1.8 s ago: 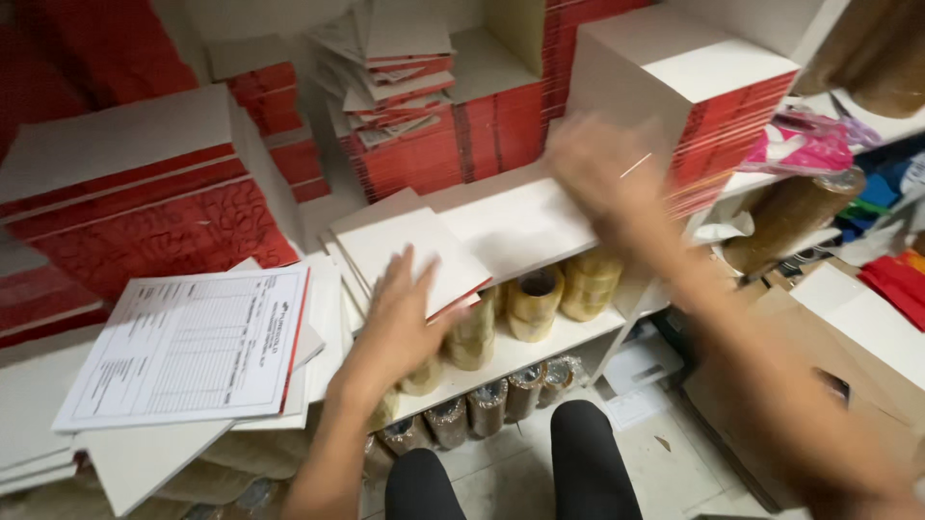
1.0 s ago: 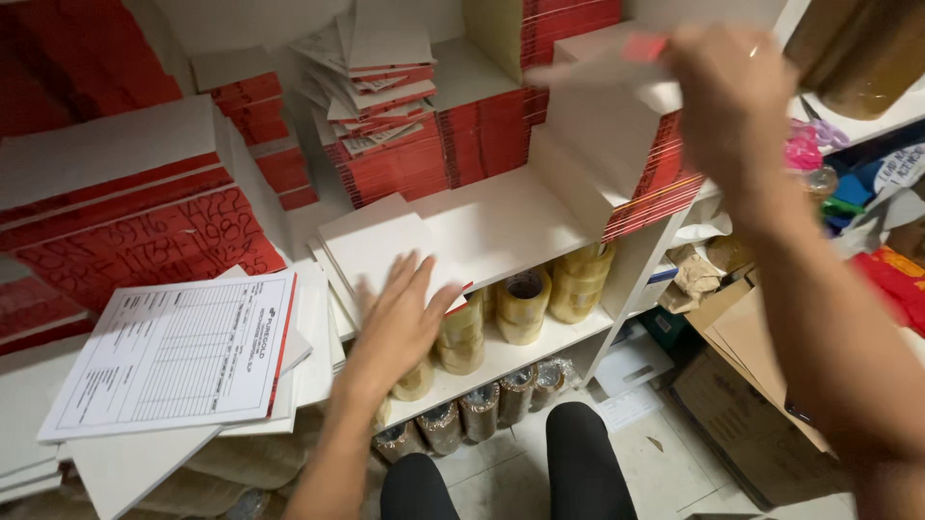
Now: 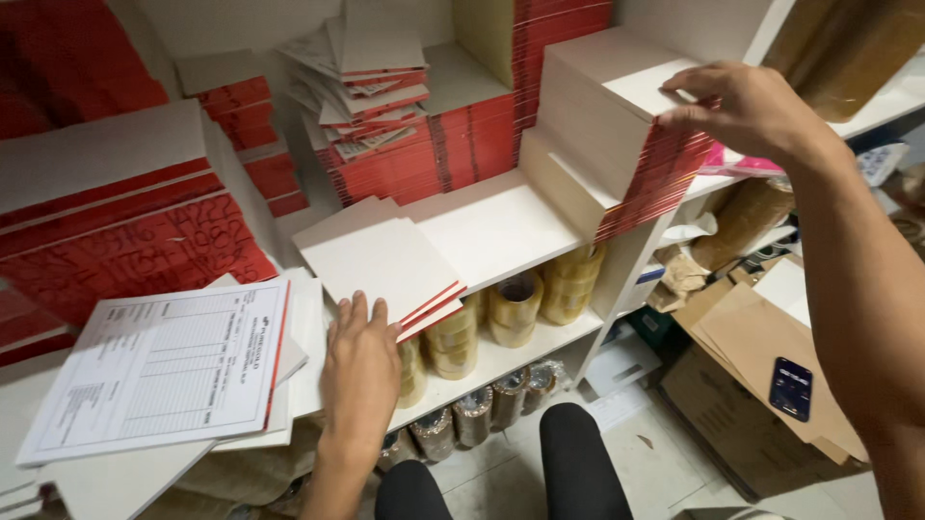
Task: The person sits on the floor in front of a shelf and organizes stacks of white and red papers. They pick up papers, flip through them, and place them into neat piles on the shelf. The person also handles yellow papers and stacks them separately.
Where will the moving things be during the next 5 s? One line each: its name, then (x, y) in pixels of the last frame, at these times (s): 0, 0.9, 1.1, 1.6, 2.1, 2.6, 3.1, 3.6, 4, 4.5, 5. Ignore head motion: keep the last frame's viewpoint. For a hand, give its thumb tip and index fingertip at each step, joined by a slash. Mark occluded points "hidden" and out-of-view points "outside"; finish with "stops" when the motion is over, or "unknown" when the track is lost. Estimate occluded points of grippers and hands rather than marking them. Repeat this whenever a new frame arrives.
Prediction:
white pad with red binding: (622, 68) (401, 217) (376, 270) (376, 269) (376, 269) (376, 269) (376, 269) hidden hidden hidden hidden
white pad with red binding: hidden (628, 87) (628, 87) (628, 87) (623, 70) (622, 70) (383, 210) (373, 268) stops
white pad with red binding: hidden hidden hidden hidden hidden hidden (634, 89) (634, 89) (622, 82) (631, 51) (400, 238)
left hand: (392, 336)/(382, 310) (392, 343)/(383, 312) (385, 357)/(365, 341) (402, 336)/(375, 318) (396, 341)/(378, 321) (392, 345)/(379, 314) (382, 342)/(365, 316) (414, 336)/(389, 311) (412, 337)/(392, 312) (413, 338)/(394, 311) (404, 336)/(373, 319)
right hand: (662, 132)/(670, 94) (441, 239)/(438, 231) (387, 338)/(383, 318) (639, 148)/(662, 93) (664, 53)/(680, 50) (674, 93)/(703, 83) (449, 255)/(439, 244) (566, 213)/(562, 141) (678, 118)/(666, 114) (680, 25)/(700, 72) (449, 250)/(441, 248)

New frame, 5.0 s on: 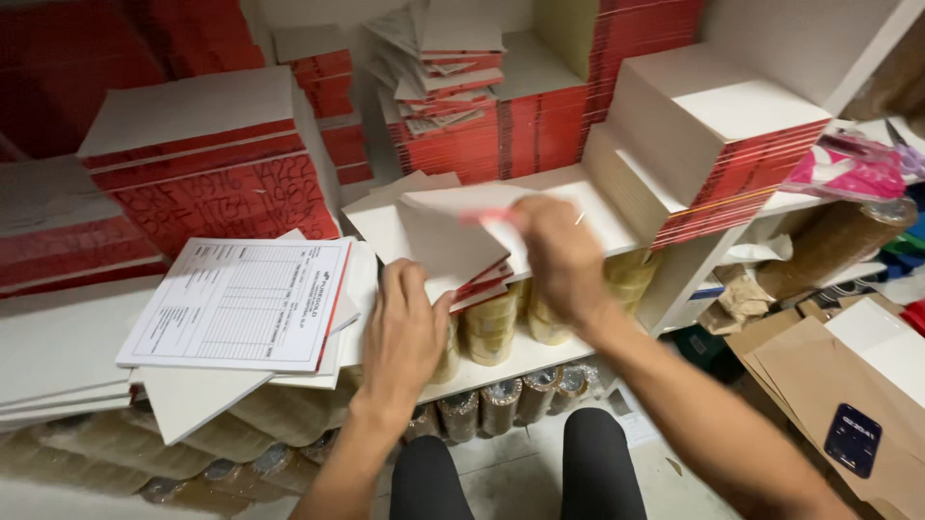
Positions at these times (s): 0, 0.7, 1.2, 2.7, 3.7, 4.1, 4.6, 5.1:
white pad with red binding: (470, 208) (442, 227) (442, 227) hidden hidden hidden hidden hidden
white pad with red binding: (723, 90) (723, 90) (736, 71) (434, 228) hidden hidden hidden hidden
white pad with red binding: hidden hidden (728, 112) (728, 75) (428, 218) (414, 221) stops
white pad with red binding: hidden hidden hidden (727, 109) (727, 109) (727, 109) (754, 92) (695, 127)
left hand: (456, 307)/(428, 286) (443, 308)/(430, 298) (438, 310)/(423, 301) (440, 310)/(427, 289) (456, 305)/(425, 302) (682, 214)/(663, 200) (746, 130)/(708, 137) (646, 142)/(649, 134)
right hand: (515, 225)/(506, 224) (746, 171)/(750, 114) (795, 87)/(786, 96) (793, 76)/(784, 79) (461, 286)/(448, 274) (575, 307)/(569, 289) (566, 467)/(556, 445) (679, 323)/(616, 318)

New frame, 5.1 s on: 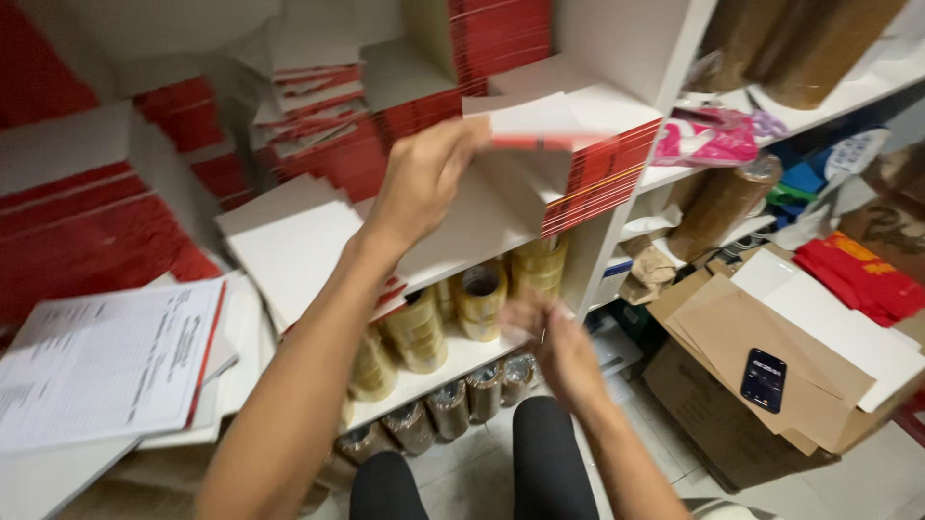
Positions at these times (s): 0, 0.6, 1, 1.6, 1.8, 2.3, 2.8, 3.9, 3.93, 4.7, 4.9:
white pad with red binding: (528, 127) (370, 239) (306, 248) (306, 248) (306, 248) (306, 248) hidden hidden hidden hidden hidden
white pad with red binding: (593, 98) (593, 98) (593, 98) (593, 98) (552, 90) (433, 127) (309, 234) (312, 242) (312, 242) hidden hidden
white pad with red binding: hidden hidden hidden hidden (546, 125) (546, 125) (546, 125) (520, 76) (506, 87) (280, 246) (280, 246)
left hand: (484, 146)/(492, 137) (343, 344)/(338, 310) (309, 337)/(294, 315) (303, 334)/(284, 311) (299, 334)/(278, 307) (298, 331)/(283, 314) (308, 336)/(276, 288) (294, 333)/(275, 302) (294, 333)/(274, 303) (297, 341)/(275, 293) (298, 335)/(278, 290)
right hand: (561, 312)/(513, 315) (408, 261)/(411, 215) (423, 236)/(427, 221) (594, 141)/(589, 108) (600, 119)/(596, 79) (495, 184)/(482, 167) (319, 344)/(295, 298) (595, 86)/(577, 101) (584, 95)/(563, 105) (535, 215)/(519, 155) (595, 176)/(577, 140)

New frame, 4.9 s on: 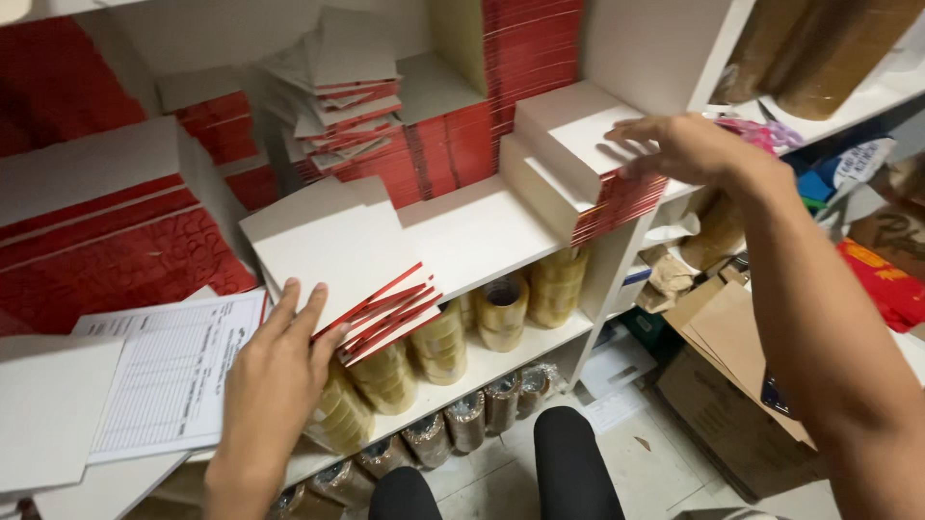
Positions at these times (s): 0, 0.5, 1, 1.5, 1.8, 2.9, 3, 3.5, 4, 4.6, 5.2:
white pad with red binding: (588, 124) (532, 114) (360, 237) (326, 257) (326, 257) hidden hidden hidden hidden hidden hidden
white pad with red binding: hidden hidden (590, 132) (590, 132) (584, 131) (351, 255) (351, 255) (351, 255) hidden hidden hidden
white pad with red binding: hidden hidden hidden hidden hidden (596, 137) (596, 137) (594, 113) (352, 245) (332, 249) (332, 249)
white pad with red binding: hidden hidden hidden hidden hidden hidden hidden hidden (587, 145) (587, 145) (595, 116)
left hand: (345, 341)/(323, 296) (349, 335)/(326, 297) (354, 343)/(286, 264) (358, 331)/(318, 279) (352, 333)/(315, 283) (346, 342)/(328, 286) (342, 343)/(323, 288) (339, 341)/(322, 290) (355, 357)/(281, 268) (328, 346)/(320, 292) (326, 344)/(318, 292)
right hand: (629, 182)/(609, 148) (576, 131)/(567, 144) (370, 323)/(351, 310) (585, 235)/(571, 167) (624, 178)/(618, 151) (528, 249)/(521, 187) (610, 223)/(590, 157) (637, 111)/(641, 123) (367, 316)/(352, 309) (629, 187)/(617, 156) (639, 114)/(634, 116)

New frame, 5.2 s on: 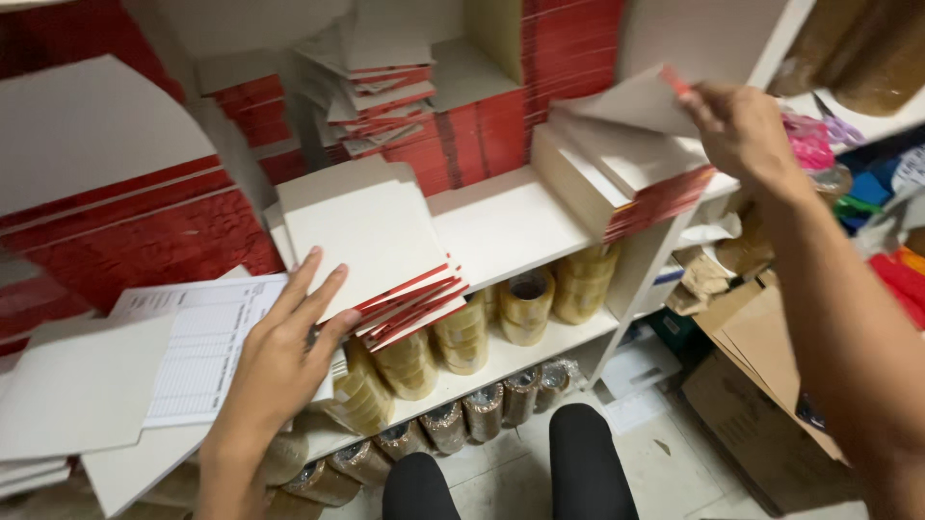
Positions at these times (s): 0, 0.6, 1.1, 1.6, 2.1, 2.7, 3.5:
white pad with red binding: (636, 104) (351, 234) (360, 235) (360, 235) (360, 235) hidden hidden
white pad with red binding: (636, 152) (636, 152) (636, 152) (623, 124) (609, 117) (329, 248) (349, 254)
left hand: (351, 327)/(345, 275) (369, 338)/(285, 252) (355, 324)/(331, 267) (360, 325)/(333, 268) (363, 327)/(334, 272) (372, 329)/(312, 261) (360, 347)/(321, 269)
right hand: (683, 103)/(678, 106) (383, 320)/(366, 289) (663, 200)/(653, 137) (676, 128)/(676, 121) (659, 151)/(648, 141) (409, 336)/(372, 249) (659, 166)/(652, 131)

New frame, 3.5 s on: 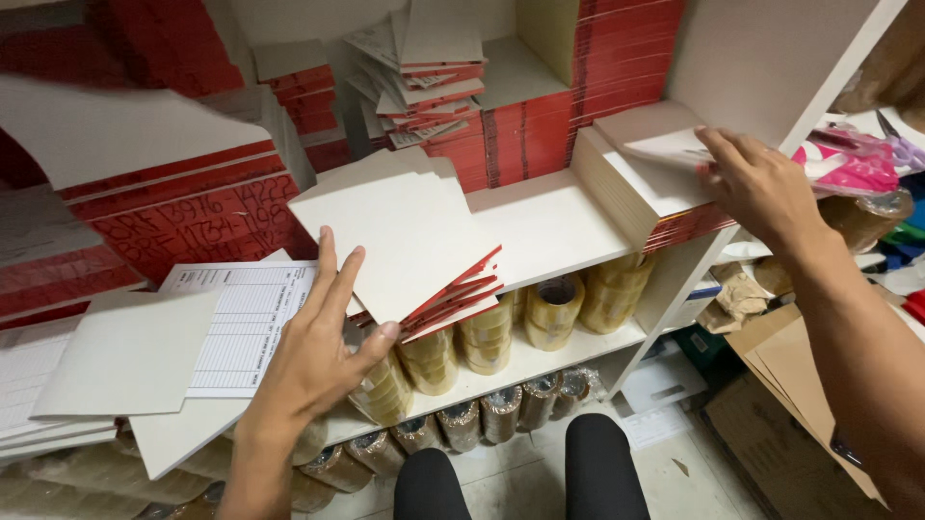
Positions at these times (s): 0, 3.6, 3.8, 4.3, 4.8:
left hand: (396, 333)/(362, 255) (534, 220)/(531, 210) (557, 234)/(547, 219) (574, 241)/(556, 222) (584, 237)/(555, 215)
right hand: (707, 176)/(703, 139) (615, 427)/(605, 421) (651, 329)/(650, 315) (682, 229)/(670, 192) (682, 210)/(679, 175)

